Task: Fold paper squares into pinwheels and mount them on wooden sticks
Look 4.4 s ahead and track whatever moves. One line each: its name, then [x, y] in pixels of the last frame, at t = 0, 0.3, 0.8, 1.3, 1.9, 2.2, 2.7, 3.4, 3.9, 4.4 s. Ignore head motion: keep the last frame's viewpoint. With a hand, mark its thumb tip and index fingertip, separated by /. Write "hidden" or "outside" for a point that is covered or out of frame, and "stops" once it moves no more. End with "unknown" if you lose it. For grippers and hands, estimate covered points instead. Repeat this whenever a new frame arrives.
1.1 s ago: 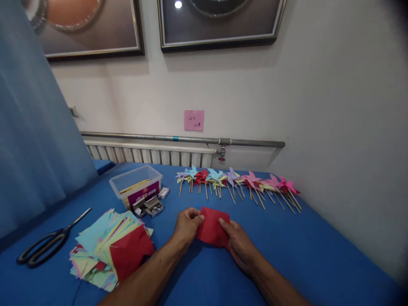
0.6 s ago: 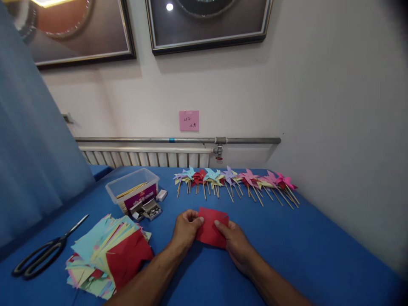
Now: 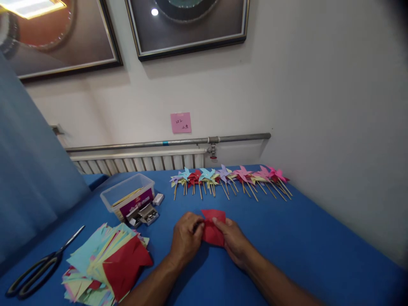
right hand: [210, 216]/[206, 220] [211, 214]/[209, 223] [206, 223]/[208, 220] [205, 224]/[204, 220] [205, 223]/[203, 220] [205, 223]/[203, 220] [206, 222]/[204, 220] [205, 223]/[203, 220] [209, 216]/[211, 218] [209, 221]/[212, 224]

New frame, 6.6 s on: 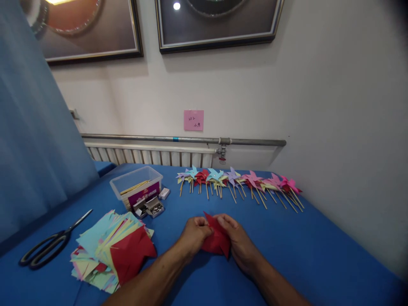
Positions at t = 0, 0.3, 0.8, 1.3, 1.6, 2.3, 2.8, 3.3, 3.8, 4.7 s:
red paper pinwheel sheet: [216, 235] [214, 237] [211, 233] [214, 235] [214, 234] [215, 234] [217, 237] [213, 231] [212, 228] [208, 225]
left hand: [213, 231]/[209, 230] [211, 231]/[209, 229] [208, 230]/[207, 228] [212, 230]/[207, 228] [212, 227]/[208, 227] [217, 226]/[208, 228] [220, 230]/[211, 232] [214, 222]/[204, 224] [213, 221]/[203, 222] [210, 219]/[201, 221]
right hand: [218, 216]/[213, 220] [213, 221]/[209, 224] [211, 224]/[210, 227] [213, 224]/[215, 221] [213, 224]/[215, 221] [214, 224]/[215, 222] [214, 219]/[215, 215] [219, 217]/[218, 213] [216, 220]/[217, 214] [216, 225]/[212, 228]

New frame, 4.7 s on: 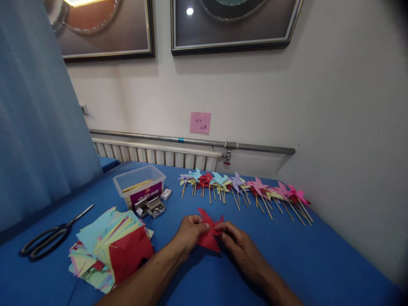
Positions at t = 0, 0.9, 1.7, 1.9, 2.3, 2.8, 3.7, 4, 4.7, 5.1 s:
left hand: [212, 225]/[203, 226] [220, 229]/[208, 230] [217, 227]/[207, 230] [216, 224]/[206, 228] [218, 227]/[209, 230] [218, 231]/[210, 231] [217, 230]/[211, 232] [218, 230]/[212, 232] [208, 220]/[207, 220] [211, 222]/[209, 219]
right hand: [219, 232]/[214, 235] [215, 233]/[217, 234] [216, 231]/[220, 213] [217, 226]/[218, 218] [215, 227]/[211, 225] [213, 230]/[209, 226] [218, 228]/[214, 226] [218, 229]/[214, 226] [213, 244]/[211, 226] [214, 232]/[211, 235]

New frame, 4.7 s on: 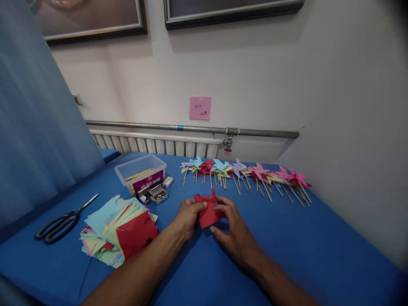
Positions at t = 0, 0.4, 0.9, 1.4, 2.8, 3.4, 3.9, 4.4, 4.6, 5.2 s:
red paper pinwheel sheet: [209, 210] [209, 208] [213, 211] [213, 211] [212, 210] [214, 211] [214, 212] [217, 217] [218, 217] [220, 214]
left hand: [210, 204]/[208, 204] [212, 205]/[210, 203] [218, 210]/[214, 209] [218, 211]/[210, 213] [214, 210]/[210, 212] [217, 211]/[212, 212] [218, 211]/[212, 212] [220, 214]/[217, 215] [221, 214]/[218, 215] [217, 210]/[211, 214]
right hand: [215, 225]/[212, 209] [216, 215]/[213, 217] [216, 211]/[222, 220] [215, 212]/[220, 221] [217, 211]/[219, 219] [218, 212]/[219, 220] [216, 211]/[219, 206] [218, 214]/[219, 214] [217, 214]/[218, 215] [219, 211]/[219, 212]

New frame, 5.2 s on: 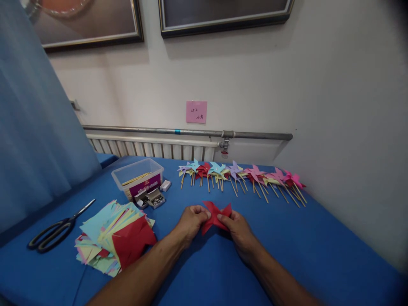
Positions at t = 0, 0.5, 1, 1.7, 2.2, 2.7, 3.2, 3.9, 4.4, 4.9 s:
red paper pinwheel sheet: [216, 217] [218, 214] [221, 213] [222, 211] [222, 212] [221, 212] [221, 212] [221, 212] [220, 213] [217, 213]
left hand: [213, 213]/[208, 217] [209, 204]/[207, 214] [213, 220]/[214, 220] [185, 202]/[187, 204] [156, 198]/[157, 199] [157, 199]/[158, 201] [157, 197]/[159, 198] [158, 194]/[159, 195] [190, 206]/[195, 208] [212, 218]/[217, 225]
right hand: [215, 214]/[216, 215] [217, 211]/[216, 212] [219, 211]/[220, 213] stops

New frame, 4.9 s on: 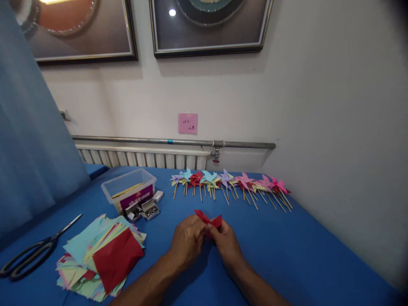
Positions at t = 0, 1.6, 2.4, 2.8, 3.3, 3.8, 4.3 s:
left hand: [203, 228]/[208, 235] [203, 226]/[205, 229] [202, 225]/[200, 226] stops

